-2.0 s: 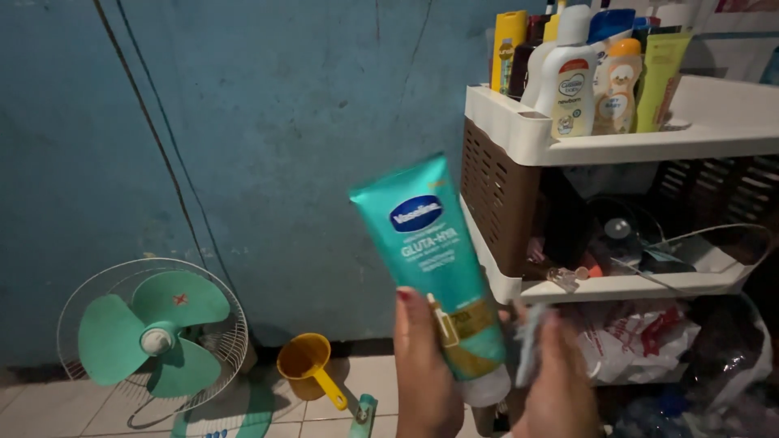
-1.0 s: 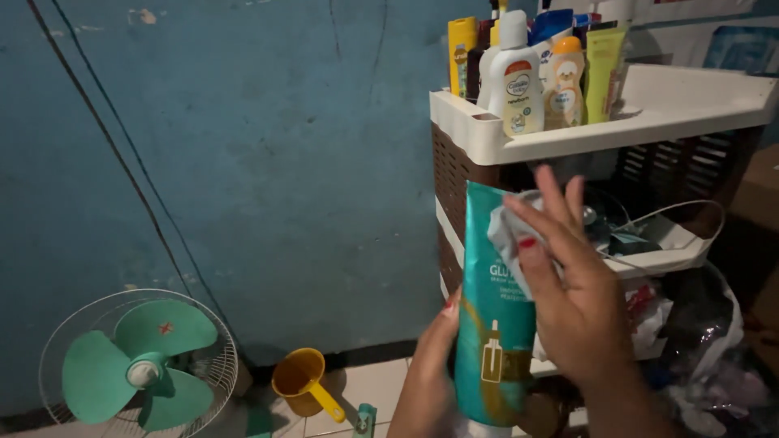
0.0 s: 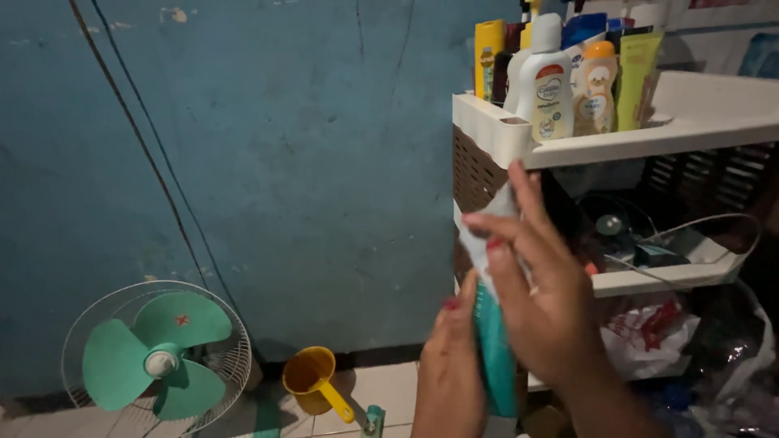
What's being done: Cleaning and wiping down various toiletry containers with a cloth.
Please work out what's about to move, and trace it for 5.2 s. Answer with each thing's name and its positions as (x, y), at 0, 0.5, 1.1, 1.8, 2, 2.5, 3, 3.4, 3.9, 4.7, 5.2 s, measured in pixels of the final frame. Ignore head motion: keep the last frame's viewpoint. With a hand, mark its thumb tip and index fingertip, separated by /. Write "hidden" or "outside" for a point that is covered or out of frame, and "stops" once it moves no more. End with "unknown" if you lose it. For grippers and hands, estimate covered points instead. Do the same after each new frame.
teal Vaseline lotion tube: (493, 322) (464, 300) (418, 284) (415, 288) (396, 281) (378, 279) (421, 266) (463, 280) (448, 282) (437, 281) (456, 276)
light grey cloth: (489, 237) (461, 281) (440, 347) (444, 288) (447, 343) (456, 349) (506, 341) (484, 383) (497, 387) (491, 381) (483, 381)
left hand: (441, 305)/(473, 282) (394, 302)/(440, 266) (342, 304)/(396, 255) (393, 292)/(407, 261) (371, 293)/(398, 273) (363, 302)/(345, 278) (418, 294)/(395, 274) (438, 298)/(431, 261) (443, 303)/(421, 276) (455, 317)/(412, 277) (443, 305)/(421, 265)
right hand: (497, 254)/(470, 229) (477, 294)/(450, 256) (447, 368)/(427, 317) (459, 305)/(446, 257) (457, 355)/(455, 298) (473, 356)/(472, 327) (516, 338)/(520, 320) (517, 332)/(475, 370) (528, 332)/(490, 342) (512, 332)/(472, 344) (505, 337)/(466, 353)

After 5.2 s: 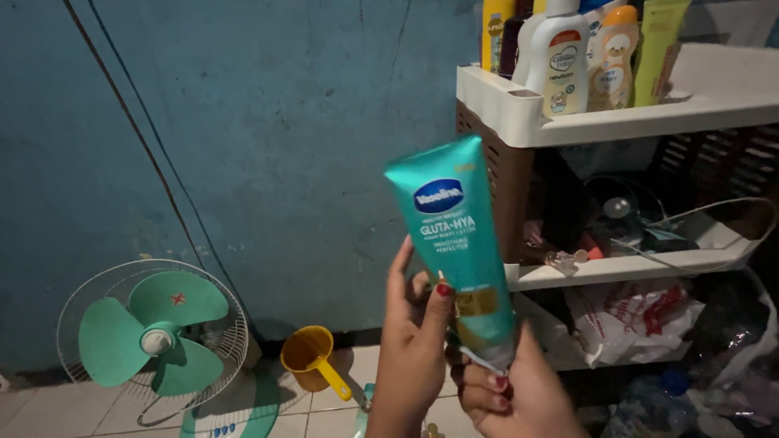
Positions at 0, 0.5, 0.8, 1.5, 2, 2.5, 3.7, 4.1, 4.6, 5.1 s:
teal Vaseline lotion tube: (459, 253) (460, 268) (432, 260) (451, 248) (424, 268) (432, 260) (423, 248) (391, 253) (672, 91) outside
light grey cloth: (484, 361) (486, 361) (487, 361) (491, 359) (486, 384) (512, 335) (414, 282) (456, 295) (734, 122) outside
left hand: (445, 283)/(422, 241) (475, 289)/(436, 255) (427, 281)/(408, 256) (448, 289)/(425, 249) (458, 289)/(419, 252) (421, 279)/(410, 250) (387, 280)/(419, 257) (347, 279)/(398, 249) (549, 101)/(570, 74) (498, 85)/(522, 74)
right hand: (508, 316)/(468, 333) (517, 324)/(475, 324) (509, 310)/(481, 313) (521, 307)/(485, 322) (503, 323)/(471, 344) (510, 342)/(521, 315) (431, 333)/(409, 266) (458, 327)/(447, 269) (673, 124)/(650, 136) (712, 19)/outside

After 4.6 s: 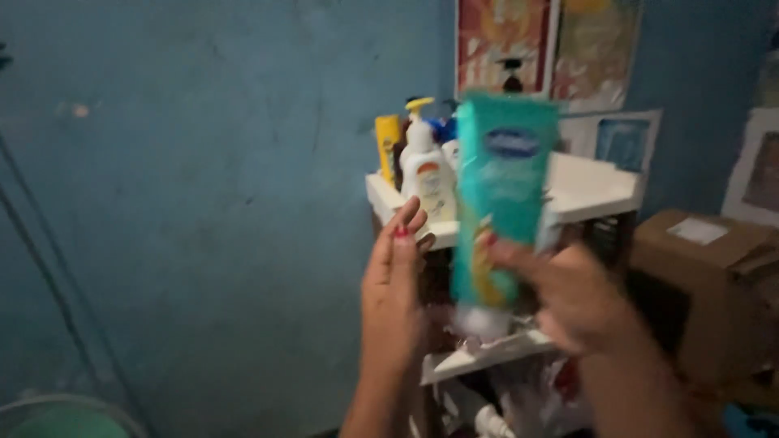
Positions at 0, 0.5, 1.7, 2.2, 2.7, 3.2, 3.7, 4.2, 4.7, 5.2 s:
teal Vaseline lotion tube: (499, 213) (557, 116) (547, 122) stops
light grey cloth: (547, 234) (585, 121) (379, 267) outside outside outside (326, 386) outside (319, 401) (338, 369)
small mint green tube with cartoon girl: outside outside outside outside outside outside (279, 412) (267, 383) (305, 398) (332, 394)
left hand: (398, 234)/(419, 206) (371, 211)/(392, 199) (213, 235)/(231, 220) (178, 409)/(192, 395) outside/(206, 429) (225, 437)/(239, 424) (254, 408)/(272, 386) (198, 413)/(264, 350) (282, 421)/(283, 357) (272, 436)/(314, 363)
right hand: (504, 238)/(499, 241) (538, 143)/(550, 123) (366, 263)/(355, 256) outside outside outside (300, 403)/(329, 366) outside (331, 432)/(328, 347) (323, 405)/(350, 301)

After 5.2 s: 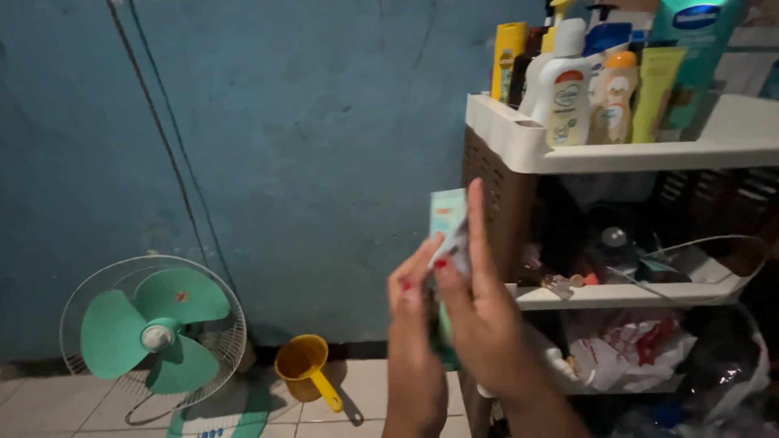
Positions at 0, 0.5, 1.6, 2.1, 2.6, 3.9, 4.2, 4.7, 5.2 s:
light grey cloth: (455, 247) (542, 286) (497, 290) (544, 307) (516, 332) (542, 273) (710, 219) outside (742, 75)
small mint green tube with cartoon girl: (446, 268) (514, 235) (491, 235) (481, 268) (437, 249) (494, 260) (649, 184) (755, 64) (703, 80)
left hand: (402, 283)/(431, 243) (497, 300)/(486, 257) (455, 290)/(456, 249) (500, 291)/(467, 257) (440, 275)/(405, 241) (468, 272)/(479, 241) (507, 261)/(499, 221) (527, 153)/(525, 125) (548, 139)/(549, 115)
right hand: (442, 271)/(471, 195) (538, 306)/(524, 288) (503, 320)/(516, 262) (546, 311)/(532, 280) (549, 303)/(526, 292) (500, 286)/(497, 269) (638, 215)/(625, 197) (731, 89)/(766, 74) (691, 100)/(706, 90)

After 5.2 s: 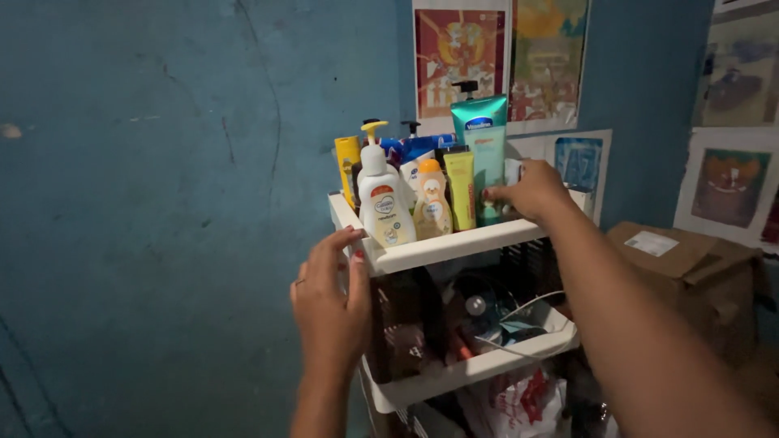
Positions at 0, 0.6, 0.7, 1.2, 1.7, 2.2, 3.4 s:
light grey cloth: (514, 174) (527, 176) (533, 173) (543, 188) (351, 402) outside (378, 408)
glass perfume bottle with gold cap: hidden hidden hidden hidden hidden outside (319, 423)
left hand: (357, 261)/(355, 236) (358, 257)/(359, 238) (357, 257)/(359, 240) (341, 269)/(336, 236) (141, 425)/(159, 382) outside outside/(301, 409)
right hand: (485, 195)/(496, 185) (508, 179)/(524, 167) (519, 173)/(537, 161) (527, 185)/(540, 174) (347, 390)/(335, 378) outside (341, 419)/(337, 381)

